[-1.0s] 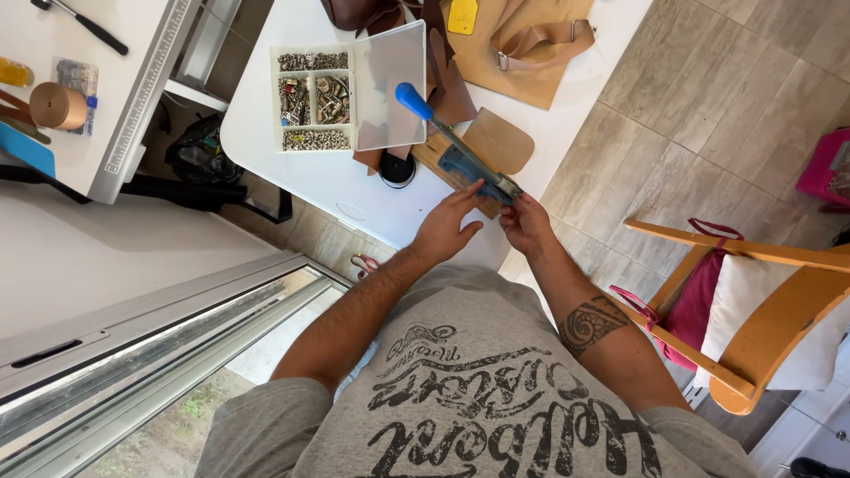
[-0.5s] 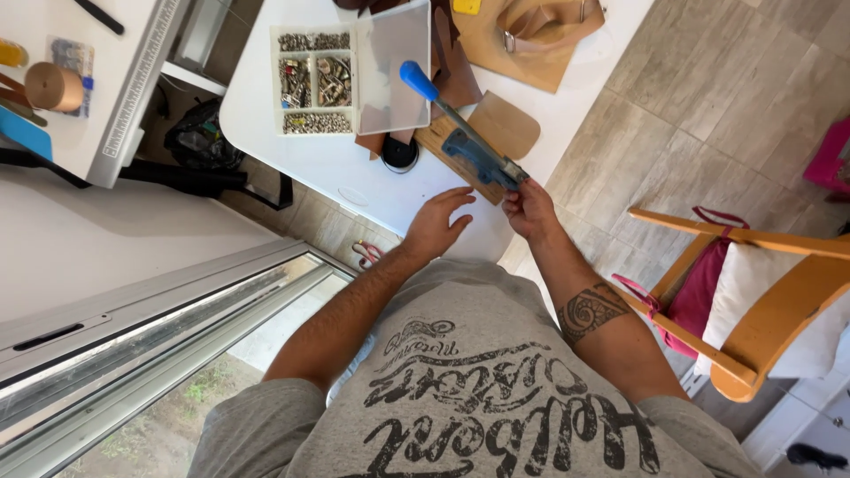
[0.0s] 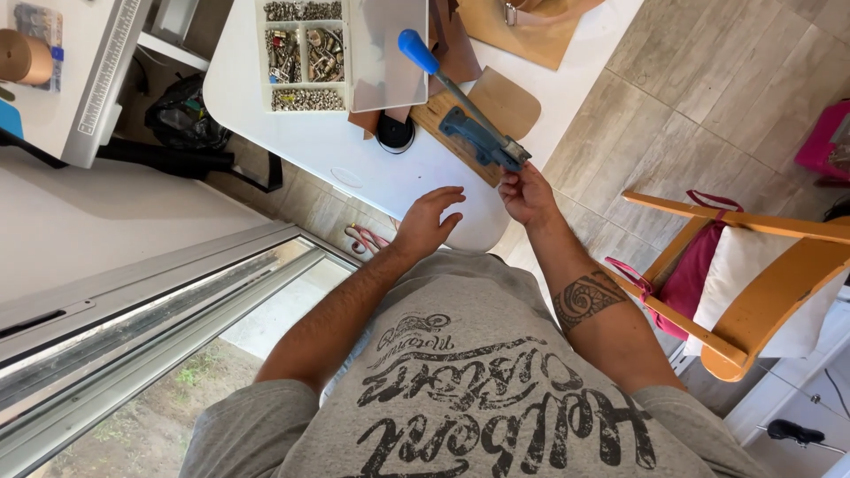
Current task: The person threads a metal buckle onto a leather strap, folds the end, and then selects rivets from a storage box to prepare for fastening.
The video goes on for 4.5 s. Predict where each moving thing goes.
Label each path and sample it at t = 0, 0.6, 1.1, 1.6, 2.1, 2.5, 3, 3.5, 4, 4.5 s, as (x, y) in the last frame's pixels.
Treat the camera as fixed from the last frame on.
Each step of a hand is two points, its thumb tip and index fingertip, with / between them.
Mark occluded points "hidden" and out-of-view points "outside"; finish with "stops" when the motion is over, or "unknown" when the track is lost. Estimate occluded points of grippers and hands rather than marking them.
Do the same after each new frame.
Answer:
left hand: (459, 213)/(465, 197) (448, 220)/(455, 206) (446, 221)/(453, 207) (446, 222)/(453, 207) (454, 215)/(462, 201) (446, 211)/(454, 197) (444, 212)/(455, 198) (445, 209)/(455, 196) (468, 196)/(469, 172) (498, 181)/(485, 146)
right hand: (511, 159)/(512, 160) (510, 158)/(511, 158) (510, 161)/(511, 156) (512, 159)/(507, 157) (513, 152)/(508, 155) (516, 155)/(513, 157) (512, 162)/(514, 160) (509, 163)/(514, 165) (525, 165)/(528, 156) (524, 191)/(544, 157)

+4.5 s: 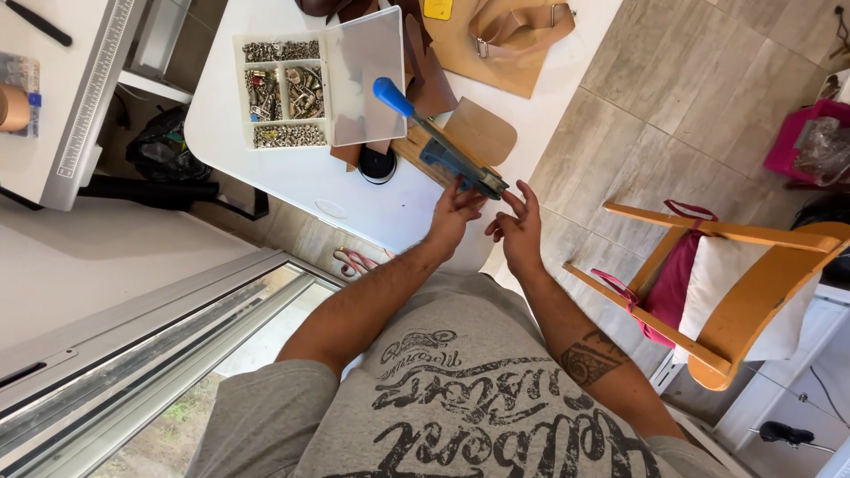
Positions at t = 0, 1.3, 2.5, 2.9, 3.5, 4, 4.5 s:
left hand: (478, 208)/(464, 174) (476, 217)/(461, 180) (479, 216)/(457, 178) (475, 218)/(454, 181) (488, 223)/(463, 184) (476, 201)/(476, 184) (476, 198)/(476, 195)
right hand: (503, 217)/(521, 183) (496, 210)/(517, 165) (502, 213)/(519, 165) (508, 207)/(519, 163) (506, 208)/(511, 163) (546, 199)/(543, 172) outside

